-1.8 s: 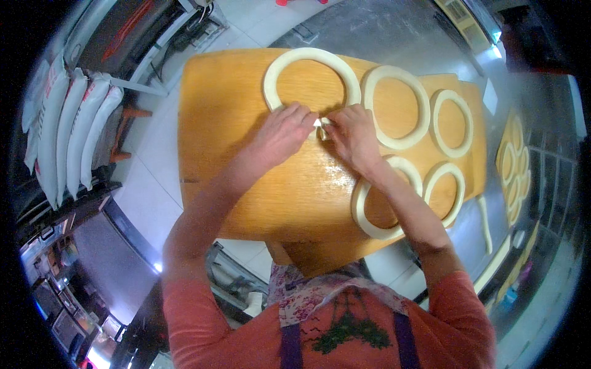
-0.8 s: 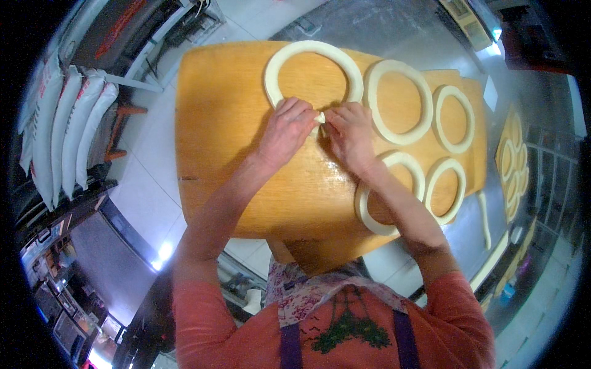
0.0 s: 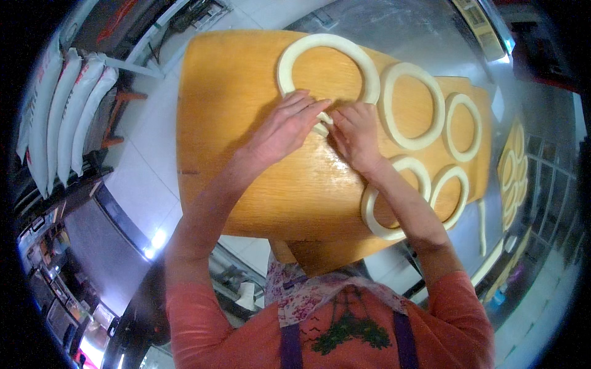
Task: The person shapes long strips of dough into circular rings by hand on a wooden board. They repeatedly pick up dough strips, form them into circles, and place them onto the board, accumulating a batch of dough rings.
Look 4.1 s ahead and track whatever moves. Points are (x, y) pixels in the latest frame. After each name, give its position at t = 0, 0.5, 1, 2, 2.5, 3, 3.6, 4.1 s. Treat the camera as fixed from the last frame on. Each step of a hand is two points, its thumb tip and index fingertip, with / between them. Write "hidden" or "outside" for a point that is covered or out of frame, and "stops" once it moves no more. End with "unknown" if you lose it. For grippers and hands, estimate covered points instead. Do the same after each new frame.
left hand: (314, 121)/(326, 101) (314, 118)/(322, 96) (315, 130)/(323, 111) (317, 129)/(324, 115) (310, 124)/(322, 111) (309, 125)/(322, 107) (321, 124)/(328, 113) (320, 128)/(324, 114)
right hand: (330, 128)/(330, 115) (326, 121)/(327, 111) (345, 130)/(342, 116) (335, 135)/(336, 120) (325, 130)/(331, 116) (330, 127)/(331, 110) (332, 127)/(330, 114) (333, 131)/(334, 114)

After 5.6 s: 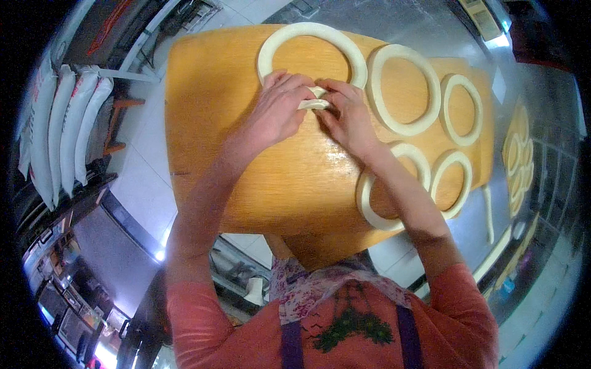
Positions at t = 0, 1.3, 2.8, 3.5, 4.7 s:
dough ring: (311, 30) (308, 30) (313, 29) (303, 129) (303, 128)
left hand: (302, 111)/(310, 98) (312, 132)/(320, 113) (240, 63)/(247, 45) (303, 43)/(301, 26) (284, 43)/(288, 19)
right hand: (323, 112)/(321, 98) (373, 74)/(371, 67) (376, 70)/(379, 41) (328, 48)/(333, 33) (333, 52)/(331, 22)

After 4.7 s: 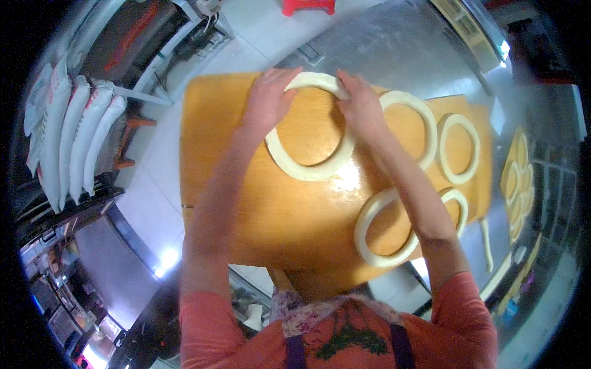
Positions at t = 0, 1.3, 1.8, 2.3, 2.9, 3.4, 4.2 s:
dough ring: (310, 173) (296, 165) stops
long dough strip: (487, 244) (487, 244) (487, 251) (481, 256) (471, 255) (471, 261) (463, 275)
left hand: (296, 90)/(300, 66) (377, 201)/(395, 182) (479, 226)/(488, 222) (466, 236)/(477, 230) (465, 241)/(473, 236) (455, 250)/(463, 244) (451, 259)/(457, 252)
right hand: (340, 99)/(339, 69) (436, 243)/(448, 232) (485, 255)/(488, 250) (477, 261)/(483, 255) (485, 260)/(486, 255) (470, 282)/(475, 277) (477, 291)/(479, 288)

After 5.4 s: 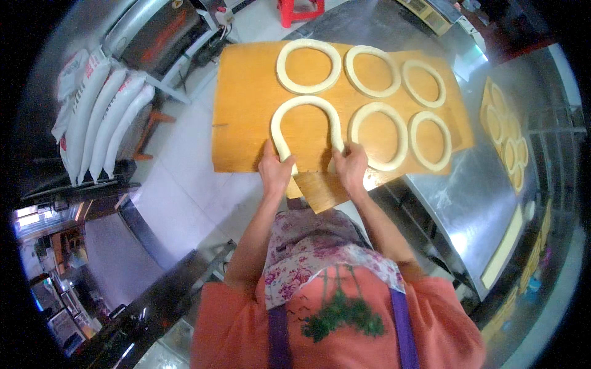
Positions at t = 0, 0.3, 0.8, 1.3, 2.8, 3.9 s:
long dough strip: (306, 100) (310, 99) (322, 103) (326, 106) stops
left hand: (292, 156)/(271, 139) (285, 147)/(277, 131) (334, 154)/(352, 145) (332, 169)/(354, 164) (286, 166)/(306, 152) (280, 158)/(299, 146)
right hand: (333, 155)/(342, 149) (326, 163)/(343, 157) (343, 175)/(355, 170) (341, 178)/(353, 178) (292, 172)/(306, 166) (295, 171)/(303, 162)

